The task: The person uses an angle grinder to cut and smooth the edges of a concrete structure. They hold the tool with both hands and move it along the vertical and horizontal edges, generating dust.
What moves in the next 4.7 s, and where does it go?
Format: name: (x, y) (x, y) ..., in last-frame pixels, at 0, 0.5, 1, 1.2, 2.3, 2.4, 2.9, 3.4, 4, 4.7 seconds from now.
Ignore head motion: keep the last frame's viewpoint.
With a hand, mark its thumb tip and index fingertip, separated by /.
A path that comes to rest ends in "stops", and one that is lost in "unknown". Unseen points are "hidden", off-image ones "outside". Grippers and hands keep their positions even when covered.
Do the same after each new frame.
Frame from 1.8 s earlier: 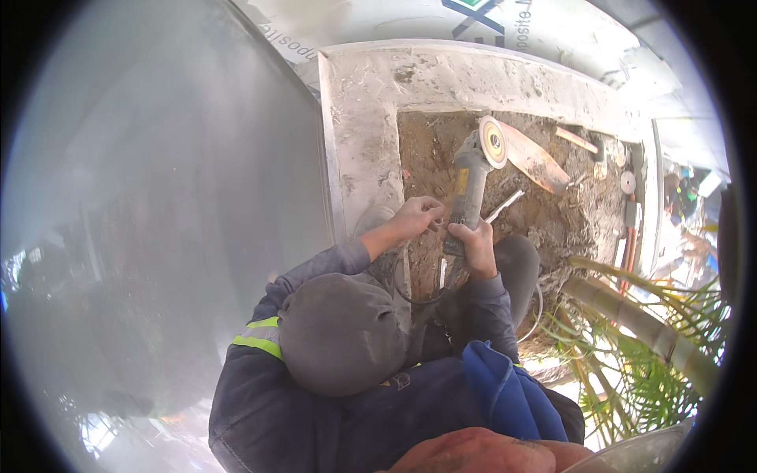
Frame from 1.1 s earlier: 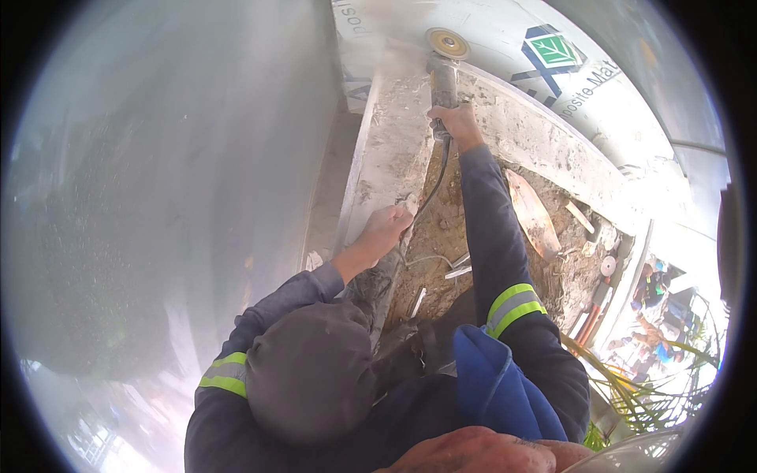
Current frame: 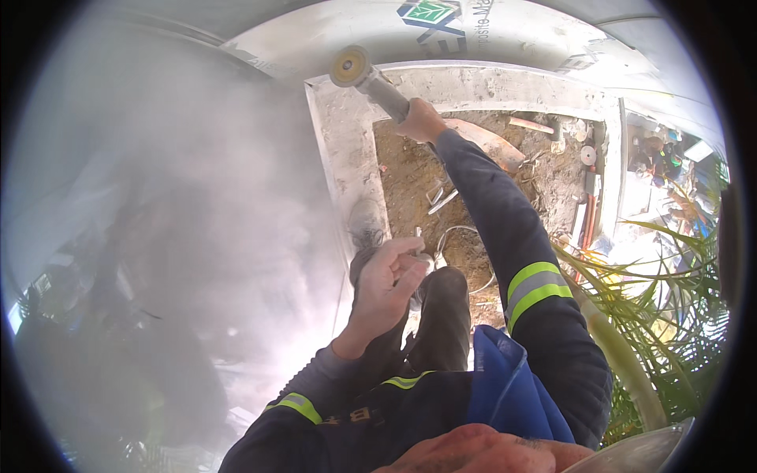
gray corded angle grinder: (376, 88) (370, 100) (358, 135) (367, 152) (373, 176) (379, 192) (367, 181) (349, 148) (346, 119) (444, 109)
left hand: (419, 272)/(417, 245) (437, 218)/(426, 202) (463, 216)/(450, 199) (465, 210)/(450, 193) (489, 221)/(475, 204) (488, 224)/(476, 207) (475, 233)/(464, 218) (473, 232)/(461, 219) (476, 224)/(464, 211) (467, 194)/(455, 181)
right hand: (396, 128)/(408, 118) (390, 126)/(394, 117) (386, 157)/(386, 145) (396, 166)/(394, 156) (406, 180)/(400, 171) (411, 195)/(404, 186) (400, 188)/(395, 179) (381, 164)/(379, 153) (374, 140)/(376, 130) (452, 141)/(458, 132)

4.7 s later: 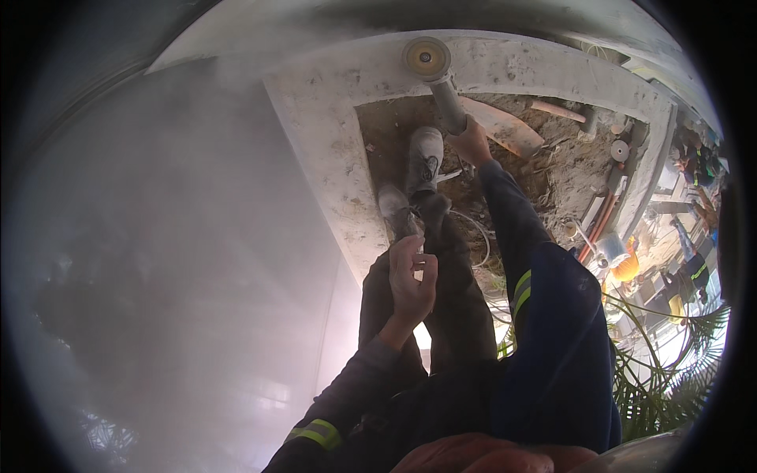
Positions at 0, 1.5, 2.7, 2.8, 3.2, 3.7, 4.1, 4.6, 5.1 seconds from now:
gray corded angle grinder: (441, 90) (442, 85) (538, 135) (543, 160) (528, 172) (535, 167) (548, 168) (596, 136) (622, 149)
left hand: (432, 259)/(422, 239) (480, 192)/(476, 161) (417, 161)/(419, 134) (409, 155)/(414, 128) (391, 56)/(393, 22) (374, 72)/(361, 36) (611, 42)/(616, 20) unknown
right hand: (447, 136)/(457, 120) (425, 123)/(439, 115) (500, 144)/(497, 143) (505, 171)/(503, 170) (494, 185)/(491, 185) (508, 176)/(503, 177) (527, 170)/(520, 170) (581, 134)/(575, 136) (608, 149)/(599, 150)

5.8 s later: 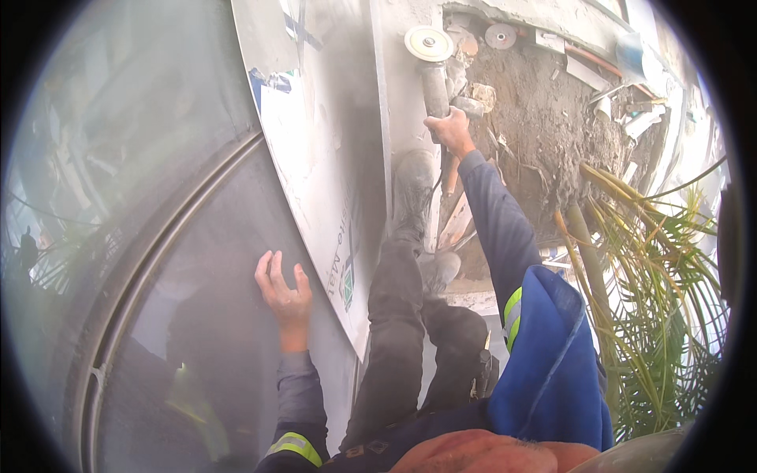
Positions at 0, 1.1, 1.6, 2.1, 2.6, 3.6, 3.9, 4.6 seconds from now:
gray corded angle grinder: (434, 83) (554, 107) (538, 125) (486, 40) outside (540, 68) (454, 10) outside
left hand: (297, 269)/(281, 254) (344, 313)/(328, 294) (351, 224)/(333, 197) (314, 140)/(301, 123) (299, 117)/(284, 104) (308, 112)/(296, 101) (384, 41)/(385, 37) (341, 0)/outside
right hand: (428, 120)/(432, 119) (545, 163)/(542, 159) (525, 192)/(525, 184) (478, 87)/(478, 83) (457, 40)/(456, 39) (517, 110)/(522, 101) (442, 53)/(444, 47) (326, 25)/(341, 16)

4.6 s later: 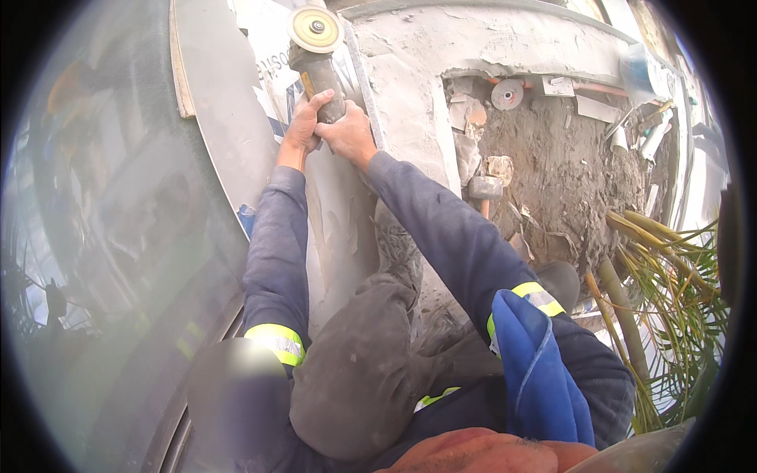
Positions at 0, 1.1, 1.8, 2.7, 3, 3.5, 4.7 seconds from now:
left hand: (329, 94)/(332, 87) (310, 88)/(316, 74) (311, 89)/(316, 76) (314, 87)/(318, 74) (313, 85)/(317, 72) (312, 90)/(315, 77) (312, 82)/(314, 70)
right hand: (318, 127)/(334, 110) (306, 105)/(318, 102) (306, 107)/(322, 106) (308, 103)/(316, 106) (307, 103)/(319, 104) (306, 109)/(320, 108) (304, 98)/(311, 104)

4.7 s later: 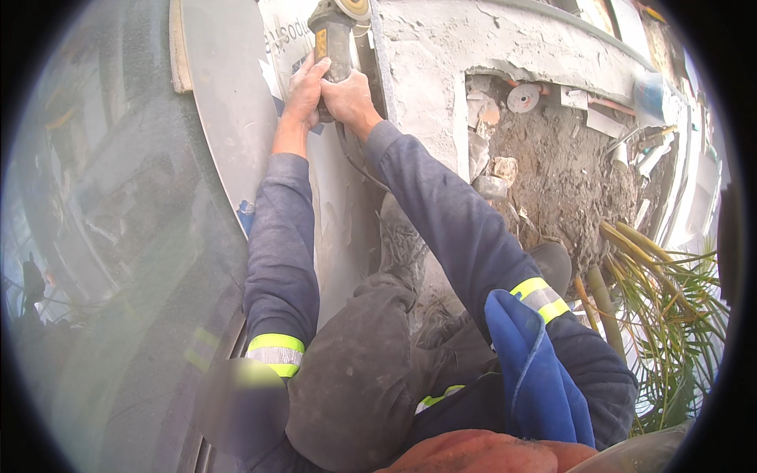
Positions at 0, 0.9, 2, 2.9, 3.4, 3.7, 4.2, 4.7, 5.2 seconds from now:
gray corded angle grinder: (332, 45) (332, 50) (332, 65) (331, 52) (334, 65) (334, 61) (339, 54) (338, 50) (341, 61)
left hand: (326, 61)/(327, 48) (324, 67)/(324, 54) (324, 83)/(321, 66) (324, 68)/(323, 54) (325, 81)/(324, 67) (323, 75)/(323, 64) (326, 67)/(326, 58) (326, 64)/(326, 54) (327, 77)/(327, 66)
right hand: (315, 77)/(320, 85) (313, 88)/(324, 92) (313, 101)/(328, 103) (311, 86)/(330, 87) (314, 100)/(335, 100) (313, 95)/(334, 96) (315, 88)/(339, 88) (314, 84)/(339, 85) (318, 96)/(340, 97)

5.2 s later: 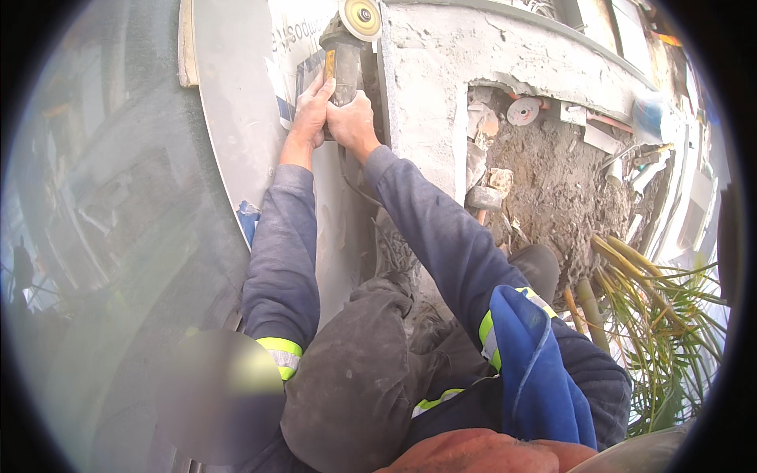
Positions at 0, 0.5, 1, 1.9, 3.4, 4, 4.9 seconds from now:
gray corded angle grinder: (345, 64) (347, 56) (349, 51) (341, 70) (342, 85) (344, 75) (346, 59)
left hand: (331, 80)/(331, 68) (334, 68)/(336, 59) (333, 66)/(333, 57) (329, 87)/(330, 74) (332, 99)/(330, 85) (335, 90)/(333, 76) (334, 73)/(334, 63)
right hand: (320, 99)/(342, 100) (323, 88)/(344, 90) (322, 85)/(343, 88) (321, 106)/(342, 108) (322, 119)/(343, 120) (324, 109)/(345, 110) (322, 92)/(343, 94)

